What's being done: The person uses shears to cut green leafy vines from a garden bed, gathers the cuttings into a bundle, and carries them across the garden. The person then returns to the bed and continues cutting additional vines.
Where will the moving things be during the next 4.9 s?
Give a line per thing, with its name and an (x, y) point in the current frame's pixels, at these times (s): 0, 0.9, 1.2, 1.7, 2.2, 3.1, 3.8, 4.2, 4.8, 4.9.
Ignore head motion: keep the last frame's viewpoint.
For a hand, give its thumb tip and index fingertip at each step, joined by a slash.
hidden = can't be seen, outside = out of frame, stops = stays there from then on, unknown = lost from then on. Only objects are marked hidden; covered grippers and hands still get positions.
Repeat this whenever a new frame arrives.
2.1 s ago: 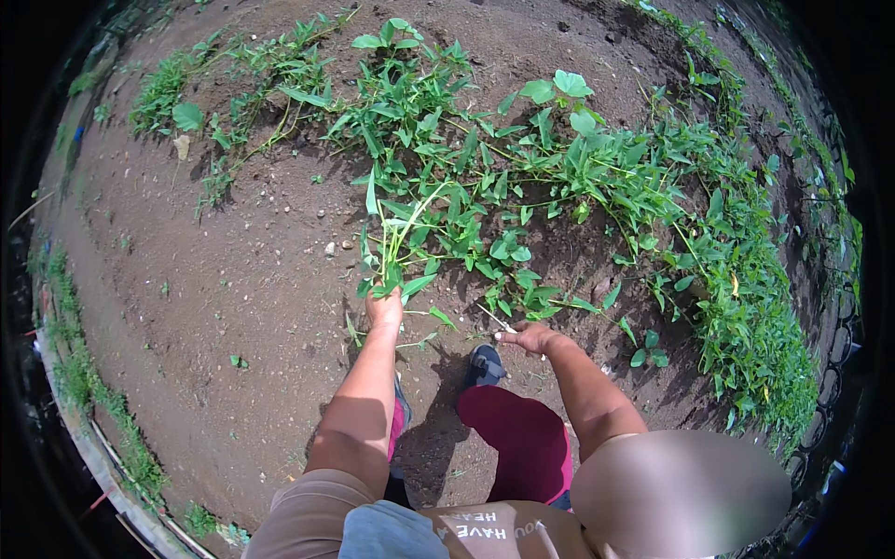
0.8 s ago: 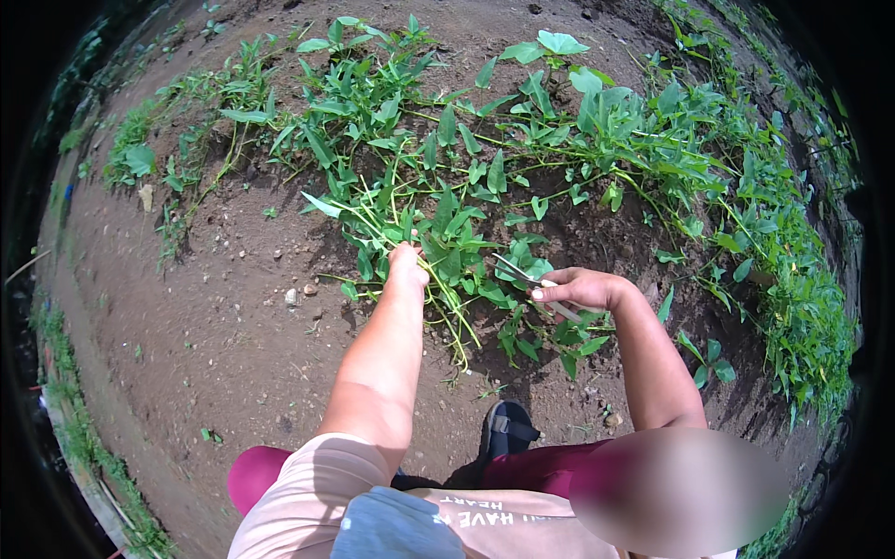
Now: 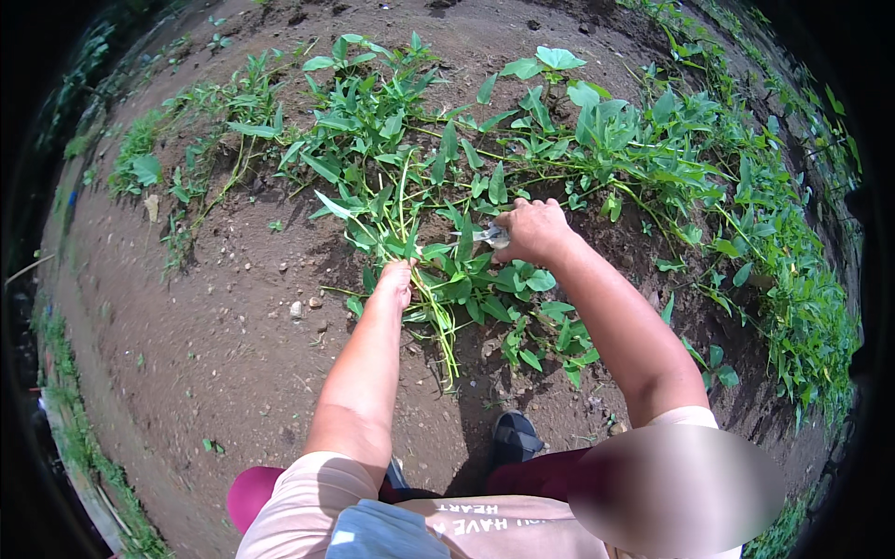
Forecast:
garden shears with cream handles: (494, 236) (471, 248) (509, 228) (491, 325) (485, 329) (109, 318) hidden (91, 135) (128, 203) (151, 211)
bundle of green leafy vine cuttings: (404, 260) (343, 246) (146, 281) (376, 367) (389, 314) (113, 417) hidden (59, 233) (88, 246) (75, 245)
left hand: (410, 256)/(414, 256) (337, 231)/(347, 234) (129, 266)/(138, 262) (374, 354)/(384, 354) (386, 306)/(398, 301) (136, 503)/(177, 517) unknown
right hand: (502, 264)/(507, 229) (483, 267)/(490, 239) (505, 256)/(519, 229) (485, 339)/(494, 339) (477, 337)/(476, 339) (114, 457)/(117, 342) unknown

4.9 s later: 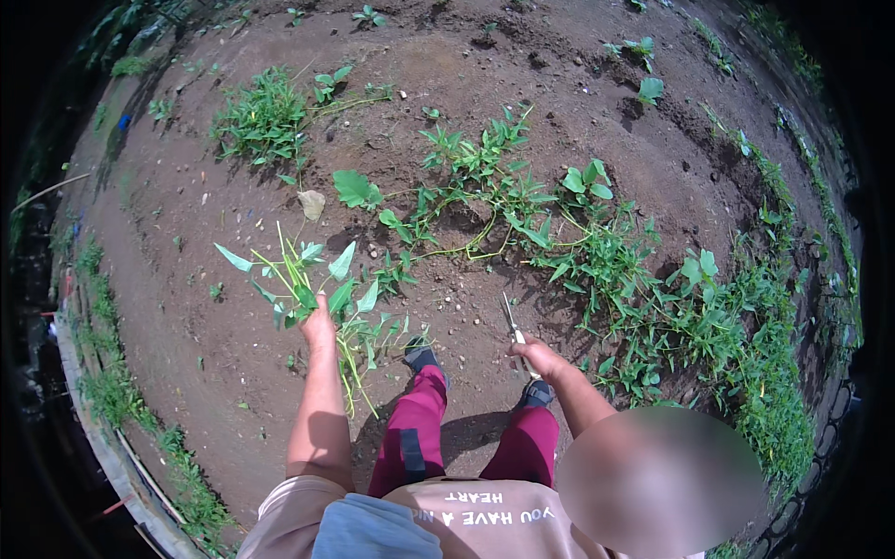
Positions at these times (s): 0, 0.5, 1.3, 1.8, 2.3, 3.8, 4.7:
garden shears with cream handles: (516, 334) (504, 292) (485, 236) (461, 216) (457, 210) (409, 234) (309, 195)
bundle of green leafy vine cuttings: (316, 302) (378, 274) (412, 249) (400, 242) (399, 248) (320, 250) (222, 228)
left hand: (322, 292)/(325, 301) (383, 276)/(385, 281) (419, 246)/(417, 247) (408, 232)/(405, 238) (405, 244)/(397, 246) (321, 239)/(321, 242) (221, 218)/(222, 222)
right hand: (508, 351)/(508, 344) (503, 308)/(512, 292) (480, 245)/(490, 235) (452, 217)/(464, 223) (451, 215)/(469, 223) (399, 241)/(425, 233) (298, 203)/(321, 201)

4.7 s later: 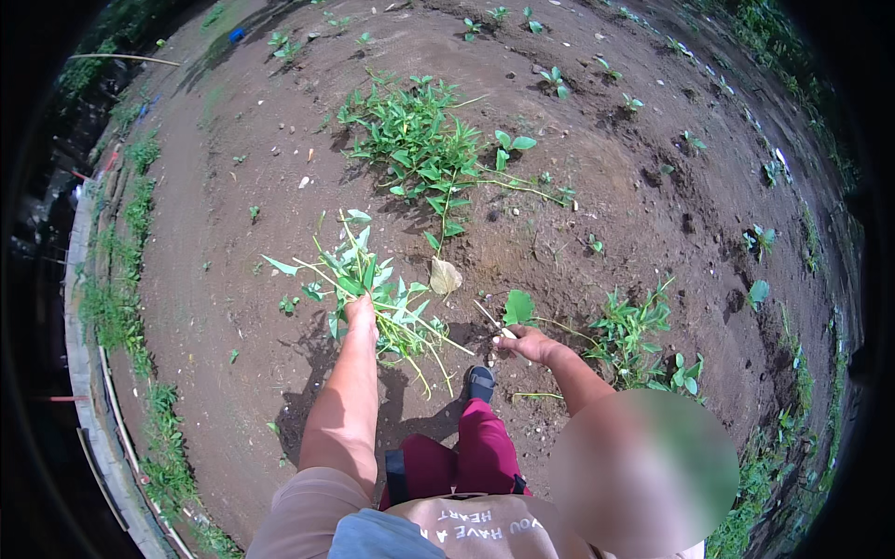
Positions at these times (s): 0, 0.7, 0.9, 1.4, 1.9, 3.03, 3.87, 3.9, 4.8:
garden shears with cream handles: (502, 330) (472, 255) (467, 250) (472, 215) (471, 201) (458, 190) (448, 198) (444, 203) (414, 189)
bundle of green leafy vine cuttings: (364, 293) (354, 230) (360, 223) (415, 221) (445, 222) (413, 221) (410, 226) (410, 226) (403, 215)
left hand: (368, 284)/(364, 283) (358, 226)/(357, 224) (367, 224)/(364, 220) (418, 222)/(416, 222) (449, 223)/(450, 225) (417, 212)/(420, 214) (411, 222)/(416, 219) (413, 221)/(419, 220) (405, 209)/(409, 211)
right hand: (495, 341)/(505, 335) (458, 256)/(482, 259) (455, 252)/(476, 255) (463, 214)/(482, 219) (464, 200)/(480, 203) (451, 193)/(465, 194) (450, 205)/(456, 206) (443, 209)/(449, 210) (409, 190)/(426, 192)

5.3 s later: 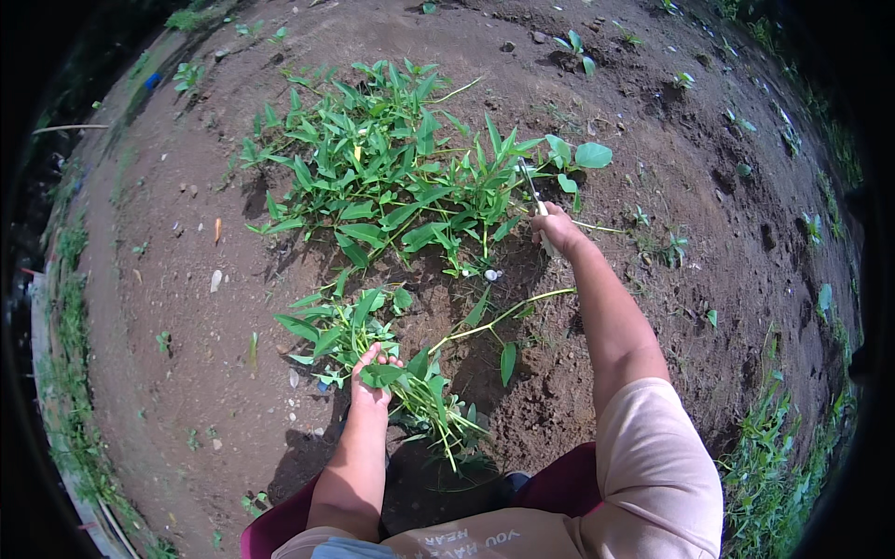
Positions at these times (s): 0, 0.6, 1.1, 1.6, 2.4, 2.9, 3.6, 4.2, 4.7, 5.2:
garden shears with cream handles: (540, 208) (517, 229) (475, 341) (443, 384) (331, 215) (279, 229) (216, 253) (298, 209) (290, 237) (283, 266)
bundle of green leafy vine cuttings: (380, 356) (421, 329) (414, 324) (351, 305) (138, 304) (66, 241) (35, 205) (44, 249) (44, 309) (61, 261)
left hand: (373, 345)/(377, 346) (427, 308)/(432, 305) (415, 301)/(426, 300) (335, 285)/(343, 285) (133, 300)/(140, 307) (53, 244)/(61, 239) unknown
right hand: (529, 229)/(529, 218) (512, 251)/(501, 238) (477, 373)/(464, 345) (449, 410)/(434, 380) (309, 206)/(353, 245) (271, 206)/(288, 242) (213, 244)/(213, 267) (277, 203)/(311, 219) (268, 240)/(303, 247) (265, 232)/(291, 253)

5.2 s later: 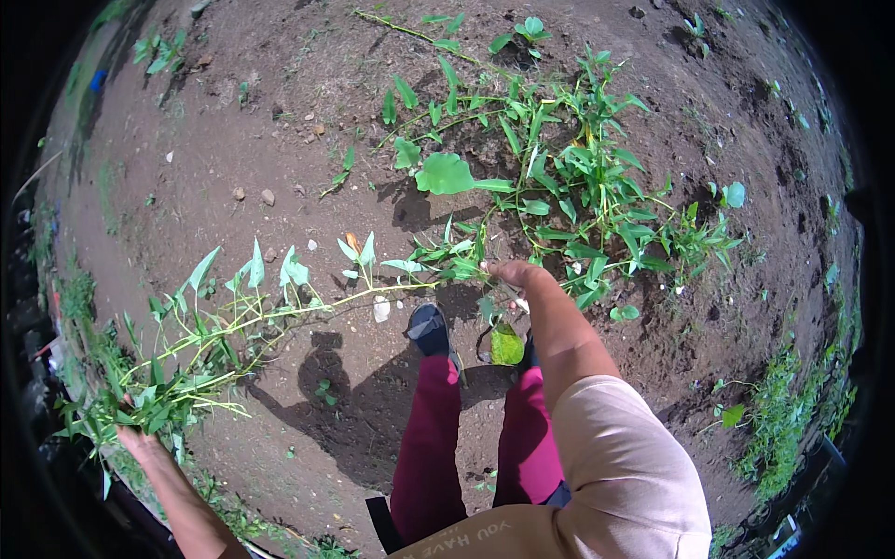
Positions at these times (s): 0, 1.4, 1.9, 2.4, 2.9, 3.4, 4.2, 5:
garden shears with cream handles: (515, 300) (467, 267) (444, 317) (485, 300) (456, 257) (495, 293) (536, 299) (510, 142)
bundle of green leafy vine cuttings: (140, 405) (184, 400) (403, 295) (332, 305) (413, 261) (332, 284) hidden (259, 39)
left hand: (113, 410)/(115, 399) (166, 400)/(171, 401) (407, 300)/(407, 302) (332, 304)/(340, 318) (437, 272)/(432, 264) (335, 283)/(328, 279) unknown
right hand: (481, 267)/(500, 274) (452, 273)/(475, 266) (440, 300)/(427, 311) (476, 295)/(484, 309) (455, 256)/(471, 270) (483, 299)/(503, 293) (527, 325)/(543, 309) (515, 132)/(498, 163)

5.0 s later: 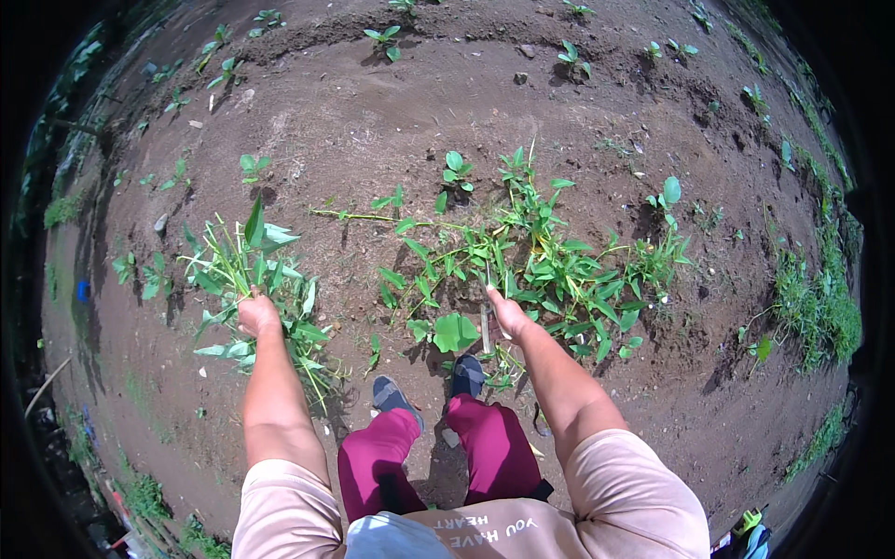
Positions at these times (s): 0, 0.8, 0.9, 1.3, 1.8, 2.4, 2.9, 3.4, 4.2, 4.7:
garden shears with cream handles: (488, 291) (460, 240) (460, 239) (465, 235) (479, 279) (472, 258) (475, 262) (507, 303) (579, 258) (553, 243)
bundle of green leafy vine cuttings: (262, 286) (406, 219) (408, 219) (404, 228) (351, 229) (405, 258) (416, 257) (346, 241) (409, 190) (490, 192)
left hand: (254, 285)/(253, 295) (410, 234)/(414, 214) (409, 237)/(413, 217) (406, 240)/(406, 230) (349, 229)/(338, 232) (420, 271)/(416, 264) (427, 275)/(422, 269) (346, 251)/(347, 245) (415, 199)/(417, 198) (497, 198)/(495, 199)
right hand: (489, 286)/(487, 306) (459, 233)/(458, 251) (458, 234)/(457, 254) (462, 232)/(469, 249) (476, 274)/(483, 288) (469, 255)/(477, 274) (470, 255)/(477, 277) (500, 302)/(510, 310) (574, 268)/(591, 264) (556, 251)/(565, 247)

